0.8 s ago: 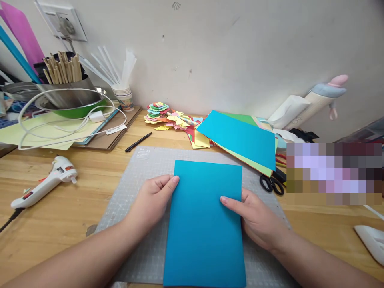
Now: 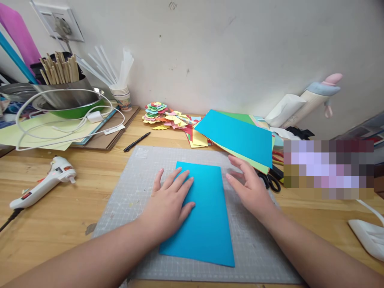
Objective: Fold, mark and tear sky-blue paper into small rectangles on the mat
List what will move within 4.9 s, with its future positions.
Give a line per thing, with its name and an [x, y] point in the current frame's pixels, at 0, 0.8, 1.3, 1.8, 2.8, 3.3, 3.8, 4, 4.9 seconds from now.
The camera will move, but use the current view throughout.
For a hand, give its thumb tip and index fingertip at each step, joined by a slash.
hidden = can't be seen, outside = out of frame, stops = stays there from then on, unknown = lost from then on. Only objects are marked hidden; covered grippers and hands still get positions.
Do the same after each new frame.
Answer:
sky-blue paper sheet with a center crease: [198, 212] [189, 202] [187, 203] [189, 204] [188, 203] [187, 203] [189, 203] [189, 203] [189, 208]
left hand: [197, 202]/[195, 182] [192, 169]/[197, 162] [192, 170]/[196, 163] [192, 170]/[195, 163] [192, 170]/[195, 163] [191, 170]/[196, 164] [192, 170]/[195, 164] [192, 170]/[195, 164] [194, 176]/[193, 166]
right hand: [226, 173]/[224, 158] [199, 170]/[192, 162] [202, 173]/[195, 167] [209, 179]/[202, 173] [227, 197]/[214, 196] [254, 233]/[236, 233] [268, 231]/[239, 212] [252, 215]/[239, 215] [206, 160]/[208, 163]

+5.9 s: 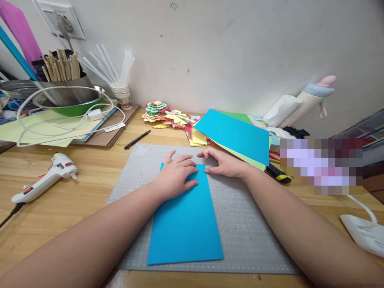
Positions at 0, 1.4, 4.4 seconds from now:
sky-blue paper sheet with a center crease: [185, 210] [185, 210] [208, 203]
left hand: [197, 183]/[199, 174] [197, 182]/[199, 169] [175, 180]/[182, 167]
right hand: [206, 171]/[208, 161] [205, 158]/[204, 156] unknown

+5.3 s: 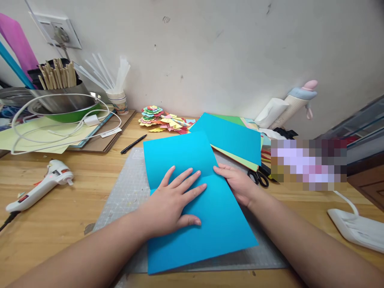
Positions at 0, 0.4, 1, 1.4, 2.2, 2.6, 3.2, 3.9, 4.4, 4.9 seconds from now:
sky-blue paper sheet with a center crease: [187, 188] [195, 202] [195, 209] [194, 210] [195, 207] [200, 201] [199, 194] [203, 191] [205, 187] [216, 205]
left hand: [204, 227]/[209, 187] [211, 245]/[219, 204] [195, 229]/[199, 195] [170, 222]/[165, 191] [182, 212]/[184, 190] [198, 218]/[195, 193] [193, 219]/[195, 187] [190, 208]/[189, 182] [181, 181]/[166, 164] [189, 196]/[202, 191]
right hand: [211, 168]/[204, 164] [229, 188]/[226, 168] [219, 228]/[214, 198] [233, 221]/[221, 195] [243, 179]/[236, 168] [231, 185]/[220, 178] [229, 191]/[217, 186] [232, 189]/[222, 182] [240, 188]/[229, 177] [243, 192]/[224, 198]

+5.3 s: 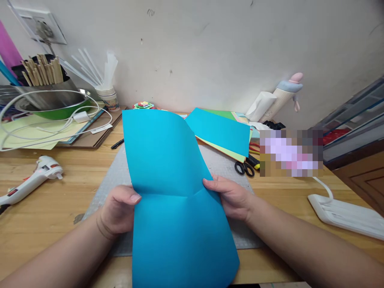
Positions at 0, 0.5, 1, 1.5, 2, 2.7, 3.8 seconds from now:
sky-blue paper sheet with a center crease: [177, 196] [184, 182] [183, 180] [192, 187] [187, 188] [194, 177] [180, 189]
stack of blue and light green paper sheets: [222, 132] [222, 132] [222, 132] [222, 132] [222, 132] [222, 132] [218, 125]
left hand: [144, 194]/[178, 178] [151, 176]/[161, 164] [157, 175]/[166, 175] [165, 178]/[176, 179] [162, 176]/[173, 175] [153, 174]/[160, 166] [153, 167]/[149, 155]
right hand: [203, 182]/[188, 177] [212, 168]/[202, 163] [213, 169]/[204, 164] [224, 187]/[204, 180] [222, 184]/[206, 168] [233, 166]/[220, 150] [230, 145]/[223, 134]

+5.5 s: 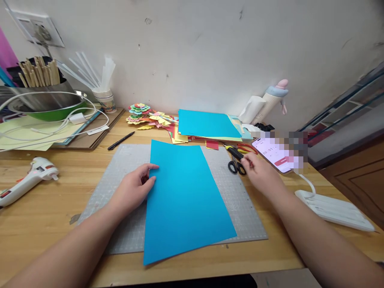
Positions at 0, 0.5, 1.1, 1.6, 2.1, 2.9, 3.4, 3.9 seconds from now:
black and yellow utility knife: hidden [239, 151] [238, 153] [224, 126] [149, 168] [151, 175] stops
black-handled scissors: [236, 166] [236, 166] [236, 166] [236, 166] [236, 166] [236, 166] [236, 166] [225, 159]
yellow-handled scissors: [245, 150] [245, 150] [245, 150] [245, 150] [245, 150] [243, 161] [241, 161] [232, 165]
left hand: [156, 176]/[159, 168] [157, 176]/[158, 168] [156, 176]/[159, 169] [157, 177]/[159, 169] [146, 161]/[157, 161] [144, 164]/[156, 166] stops

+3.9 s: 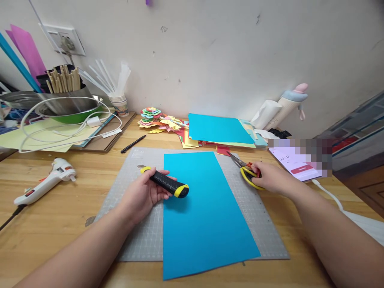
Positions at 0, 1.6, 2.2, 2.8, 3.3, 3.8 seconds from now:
sky-blue paper sheet with a center crease: [202, 207] [202, 207] [208, 200] [214, 201] [220, 196] [228, 200]
black and yellow utility knife: [166, 182] hidden [126, 137] stops
black-handled scissors: [245, 168] hidden [131, 142] stops
yellow-handled scissors: [248, 174] hidden [130, 148] stops
left hand: [158, 169]/[170, 172] [147, 120]/[144, 116] [238, 280]/[248, 239] [239, 271]/[253, 238] [227, 247]/[249, 242] [137, 195]/[121, 187]
right hand: [254, 181]/[258, 175] [236, 180]/[234, 173] [248, 163]/[253, 170] [246, 169]/[251, 170] [237, 177]/[246, 179] [246, 188]/[253, 183]

